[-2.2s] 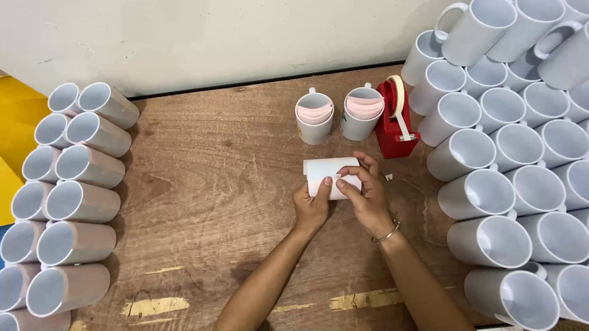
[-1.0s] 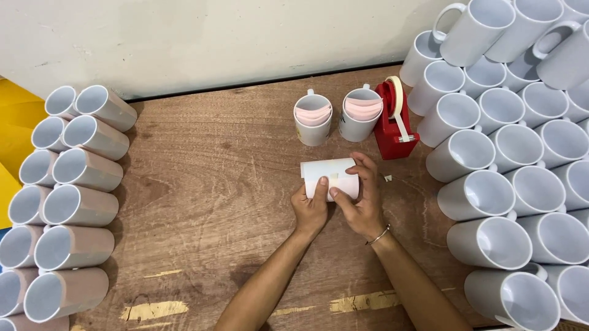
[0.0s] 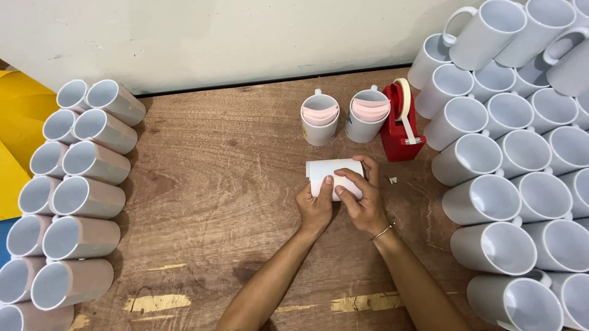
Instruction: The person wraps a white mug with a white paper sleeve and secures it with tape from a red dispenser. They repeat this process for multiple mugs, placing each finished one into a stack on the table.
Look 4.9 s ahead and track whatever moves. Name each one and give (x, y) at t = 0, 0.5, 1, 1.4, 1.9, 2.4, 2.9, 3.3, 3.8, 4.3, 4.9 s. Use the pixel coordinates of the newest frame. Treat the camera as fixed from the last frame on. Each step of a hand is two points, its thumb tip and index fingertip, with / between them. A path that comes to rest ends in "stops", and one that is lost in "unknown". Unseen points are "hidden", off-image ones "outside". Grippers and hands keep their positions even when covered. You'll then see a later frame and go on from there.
white mug with taped paper sleeve: (335, 179) (335, 181) (339, 200) (342, 198) (303, 200) (165, 248) outside outside outside (63, 330) (63, 330)
left hand: (331, 174)/(333, 191) (331, 177)/(332, 193) (342, 197)/(328, 211) (345, 197)/(324, 174) (309, 230)/(280, 189) (171, 273)/(124, 260) outside outside outside (139, 312)/(98, 320) (393, 244)/(392, 220)
right hand: (339, 188)/(337, 173) (338, 190)/(339, 172) (355, 201)/(339, 177) (352, 220)/(347, 181) (301, 235)/(309, 179) (171, 283)/(149, 230) outside/(52, 327) outside/(41, 322) outside/(44, 320) (156, 297)/(143, 269) (419, 263)/(419, 222)

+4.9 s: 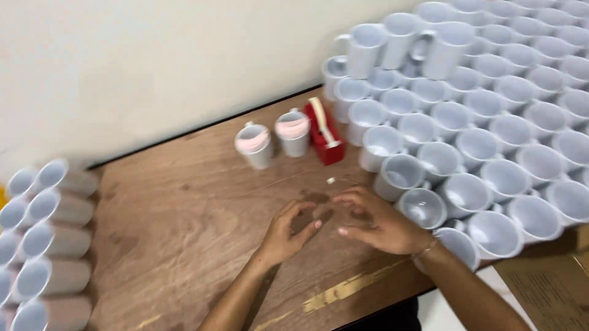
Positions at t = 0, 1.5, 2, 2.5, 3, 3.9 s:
white mug: (446, 50) (425, 53) (385, 90) (271, 181) (275, 224) (282, 229)
left hand: (319, 222)/(315, 204) (447, 64)/(424, 24) (409, 116)/(382, 63) (254, 188)/(253, 182) (255, 229)/(261, 226) (265, 236)/(270, 233)
right hand: (339, 229)/(331, 198) (434, 55)/(465, 16) (392, 106)/(420, 44) (280, 202)/(249, 169) (275, 250)/(263, 236) (271, 223)/(270, 213)

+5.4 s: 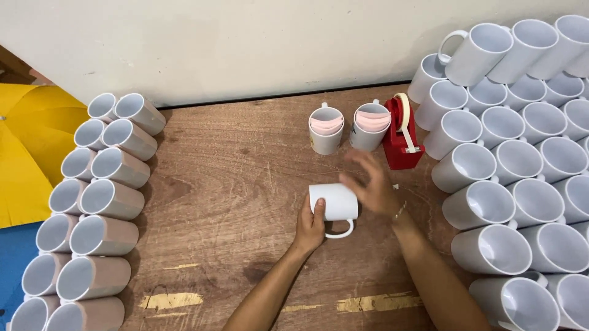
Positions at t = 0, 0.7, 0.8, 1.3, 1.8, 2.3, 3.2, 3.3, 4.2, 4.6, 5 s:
pale pink paper sleeve: hidden (319, 119) (319, 118) (350, 188) (338, 198) stops
left hand: (321, 197)/(327, 198) (318, 197)/(325, 200) (319, 198)/(326, 200) (309, 197)/(324, 193) (325, 201)/(326, 195) (326, 201)/(327, 194) (327, 193)/(333, 197) (327, 192)/(332, 196) (283, 187)/(321, 190) (319, 192)/(333, 204) (320, 190)/(330, 208)
right hand: (339, 178)/(344, 159) (325, 121)/(324, 116) (328, 115)/(325, 111) (340, 186)/(341, 146) (340, 219)/(347, 190) (343, 219)/(347, 184) stops

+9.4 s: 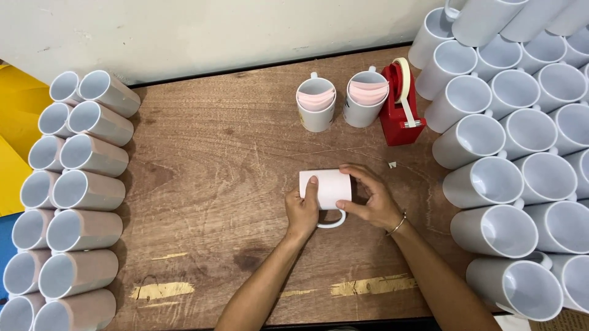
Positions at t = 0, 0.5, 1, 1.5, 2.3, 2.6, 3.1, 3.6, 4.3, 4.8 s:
pale pink paper sleeve: (328, 188) (328, 189) (328, 187) (329, 188) (329, 189) (329, 188) (327, 174) stops
small piece of tape: hidden hidden hidden (415, 124) (412, 129) (406, 147) (330, 190) (330, 190) (327, 191) hidden
left hand: (316, 179)/(322, 196) (315, 180)/(321, 198) (316, 179)/(320, 196) (316, 180)/(321, 198) (317, 180)/(323, 198) (317, 177)/(323, 195) (317, 165)/(323, 185) stops
right hand: (337, 205)/(342, 167) (382, 147)/(396, 132) (412, 111)/(410, 115) (416, 128)/(423, 118) (413, 132)/(427, 119) (407, 151)/(423, 136) (330, 197)/(341, 187) (328, 193)/(340, 191) (329, 192)/(340, 202) (327, 198)/(348, 197)

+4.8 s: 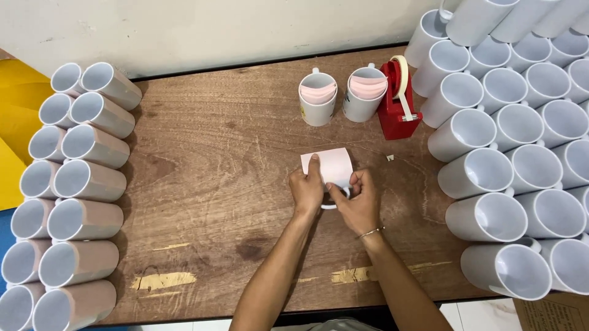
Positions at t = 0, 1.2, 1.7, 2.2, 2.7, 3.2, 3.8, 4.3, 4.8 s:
white mug: (327, 171) (329, 179) (329, 180) (329, 180) (329, 183) stops
pale pink paper sleeve: (329, 165) (333, 181) (333, 181) (332, 182) (332, 185) (332, 185) (333, 184) (333, 185) (335, 189)
small piece of tape: hidden hidden hidden hidden hidden (413, 112) (412, 124) (411, 125) (406, 136)
left hand: (318, 156)/(325, 176) (327, 163)/(327, 175) (328, 165)/(328, 177) (320, 165)/(326, 179) (320, 170)/(326, 184) (321, 169)/(327, 185) (321, 169)/(326, 184) (320, 170)/(327, 186) (324, 175)/(328, 192)
right hand: (329, 186)/(350, 185) (338, 197)/(344, 163) (340, 199)/(347, 164) (339, 201)/(347, 165) (408, 109)/(412, 111) (417, 113)/(417, 112) (414, 123)/(422, 111) (414, 125)/(429, 110) (406, 139)/(418, 128)

